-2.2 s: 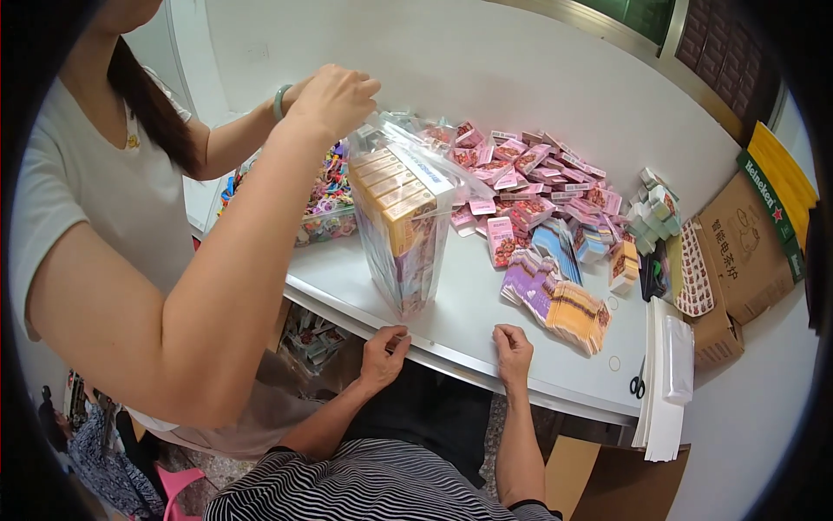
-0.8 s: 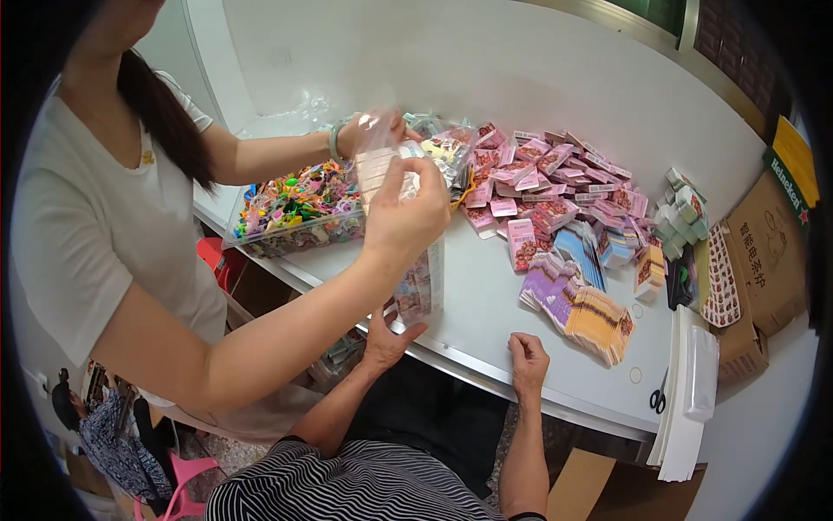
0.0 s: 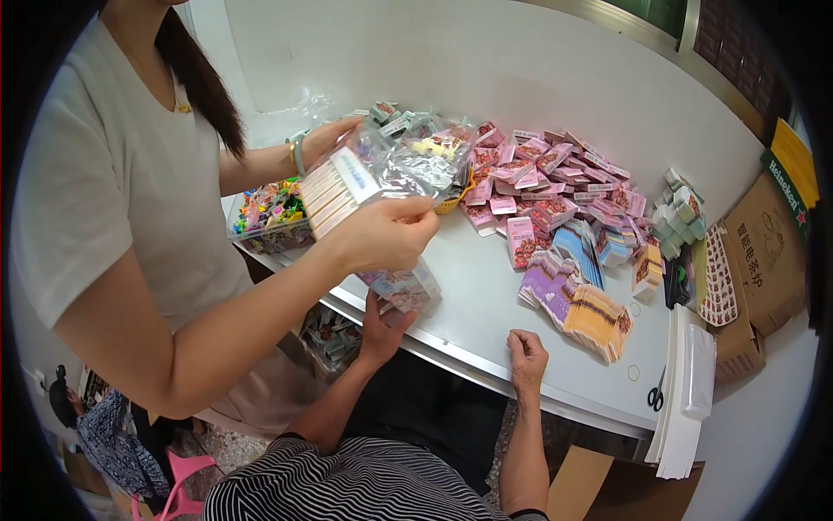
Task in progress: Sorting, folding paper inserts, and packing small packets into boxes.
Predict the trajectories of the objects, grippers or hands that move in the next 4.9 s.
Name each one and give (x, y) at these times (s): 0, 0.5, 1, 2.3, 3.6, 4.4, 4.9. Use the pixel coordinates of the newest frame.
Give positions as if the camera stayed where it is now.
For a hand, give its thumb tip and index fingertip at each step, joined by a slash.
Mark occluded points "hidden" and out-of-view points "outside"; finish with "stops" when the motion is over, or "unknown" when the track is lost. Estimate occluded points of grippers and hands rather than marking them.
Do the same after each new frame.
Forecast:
plastic-wrapped box of colorful packets: (367, 228) (348, 257) (343, 287) (401, 313) (416, 321) (449, 313) (450, 312)
left hand: (410, 315)/(388, 283) (406, 313)/(390, 290) (390, 307)/(385, 296) (329, 356)/(346, 347) (346, 333)/(362, 317) (426, 299)/(435, 290) (432, 301)/(435, 283)
right hand: (512, 337)/(511, 335) (512, 336)/(510, 334) (517, 338)/(516, 335) (532, 330)/(534, 321) (481, 334)/(493, 317) (460, 349)/(488, 318) (481, 324)/(485, 307)

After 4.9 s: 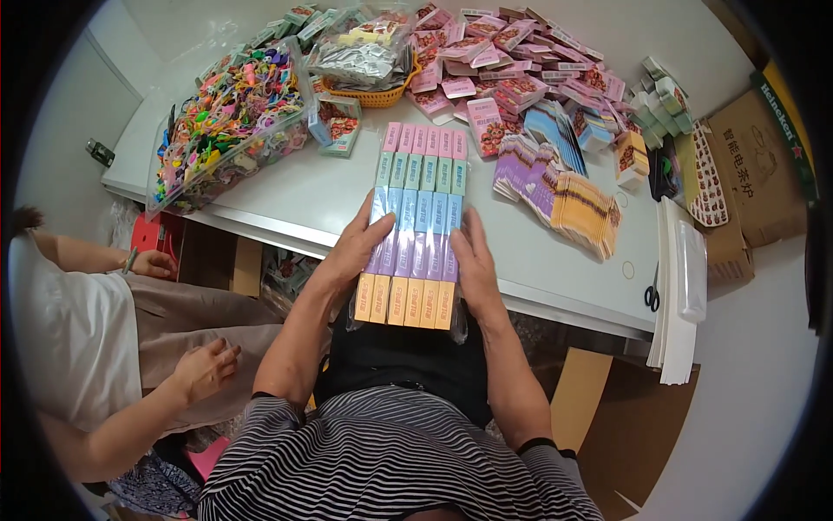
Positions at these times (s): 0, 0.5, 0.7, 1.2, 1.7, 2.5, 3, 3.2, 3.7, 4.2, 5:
plastic-wrapped box of colorful packets: (415, 221) (416, 222) (418, 220) (405, 224) (416, 216) (405, 218) (597, 350) (621, 419) (655, 464) (627, 427) (599, 405)
left hand: (392, 214)/(391, 190) (374, 176)/(400, 167) (371, 181)/(401, 185) (357, 186)/(392, 188) (368, 177)/(381, 172) (342, 187)/(362, 176) (560, 323)/(587, 259) (599, 363)/(627, 314) (605, 321)/(621, 307) (586, 316)/(604, 307) (570, 316)/(591, 298)
right hand: (456, 231)/(455, 209) (458, 199)/(453, 179) (451, 200)/(454, 176) (438, 202)/(444, 177) (462, 199)/(480, 166) (449, 227)/(498, 177) (593, 368)/(610, 325) (618, 438)/(631, 407) (645, 476)/(671, 472) (605, 431)/(636, 420) (576, 408)/(604, 394)

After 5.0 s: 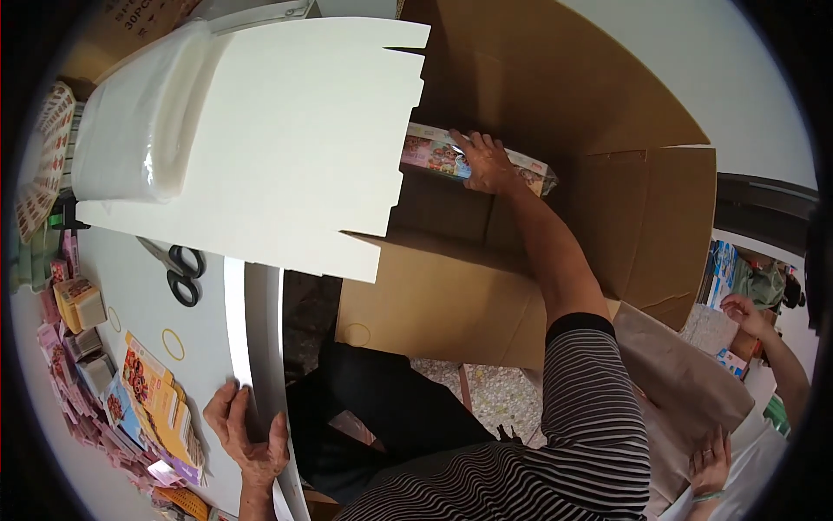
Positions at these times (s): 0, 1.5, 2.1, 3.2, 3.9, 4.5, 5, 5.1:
plastic-wrapped box of colorful packets: (469, 159) (460, 212) hidden outside stops
left hand: (277, 416)/(241, 390) (280, 445)/(227, 412) (280, 443)/(228, 412) (274, 395)/(242, 370) stops
right hand: (470, 181)/(454, 131) (436, 204)/(421, 186) (418, 209)/(412, 202) (337, 424)/(331, 417) (333, 403)/(333, 400) (331, 402)/(330, 398) stops

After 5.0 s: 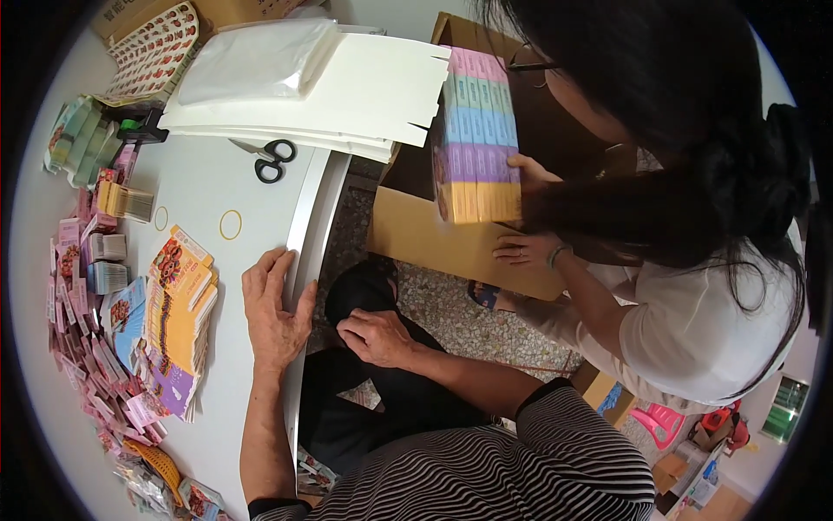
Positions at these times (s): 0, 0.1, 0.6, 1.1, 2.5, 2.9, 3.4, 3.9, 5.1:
left hand: (307, 287)/(291, 255) (308, 287)/(291, 255) (308, 286)/(291, 253) (310, 284)/(291, 253) (312, 283)/(294, 251) (319, 274)/(298, 248) (320, 303)/(299, 275) (281, 386)/(257, 371) (281, 384)/(259, 370)
right hand: (345, 334)/(345, 329) (346, 333)/(343, 328) (344, 333)/(343, 328) (344, 333)/(342, 328) (346, 332)/(344, 326) (344, 325)/(345, 322) (332, 329)/(331, 321) (336, 333)/(338, 327) (330, 345)/(329, 338)

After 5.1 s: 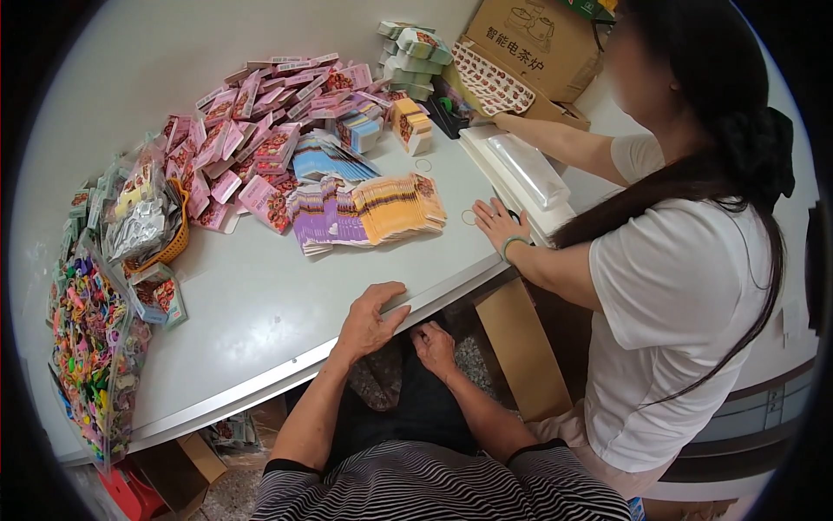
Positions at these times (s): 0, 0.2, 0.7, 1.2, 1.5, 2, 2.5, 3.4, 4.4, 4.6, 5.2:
white cardboard box blank: (531, 193) (531, 193) (531, 193) (531, 193) (531, 193) (531, 193) (531, 193) (543, 208) (639, 306) (587, 311) (494, 321)
left hand: (404, 310)/(401, 289) (405, 310)/(401, 289) (406, 310)/(402, 290) (403, 310)/(401, 291) (403, 309)/(401, 290) (407, 309)/(405, 289) (422, 295)/(420, 273) (530, 196)/(536, 175) (562, 220)/(543, 198) (568, 271)/(564, 282) (479, 287)/(483, 272)
right hand: (414, 334)/(415, 331) (410, 334)/(413, 331) (410, 334)/(412, 329) (411, 334)/(412, 330) (423, 321)/(428, 312) (547, 283)/(557, 277) (589, 252)/(581, 262) (575, 250)/(567, 249) (649, 386)/(646, 373) (566, 382)/(577, 374) (530, 342)/(533, 321)

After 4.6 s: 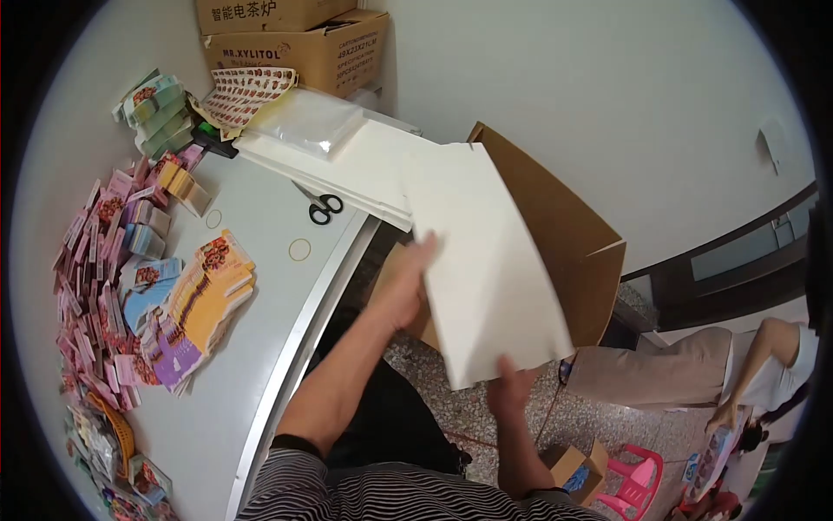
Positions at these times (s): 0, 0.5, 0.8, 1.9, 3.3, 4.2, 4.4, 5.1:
white cardboard box blank: (484, 267) (349, 391) (247, 427) (252, 468) (255, 469) (257, 444) (229, 441) (232, 416)
left hand: (428, 234)/(441, 238) (309, 345)/(311, 317) (210, 440)/(197, 419) (220, 469)/(191, 452) (252, 479)/(264, 463) (237, 486)/(243, 462) (195, 484)/(200, 454) (141, 449)/(144, 411)
right hand: (501, 359)/(518, 332) (416, 357)/(413, 321) (267, 416)/(253, 375) (241, 432)/(217, 403) (241, 435)/(213, 399) (230, 443)/(223, 431) (219, 449)/(210, 434) (198, 418)/(197, 415)

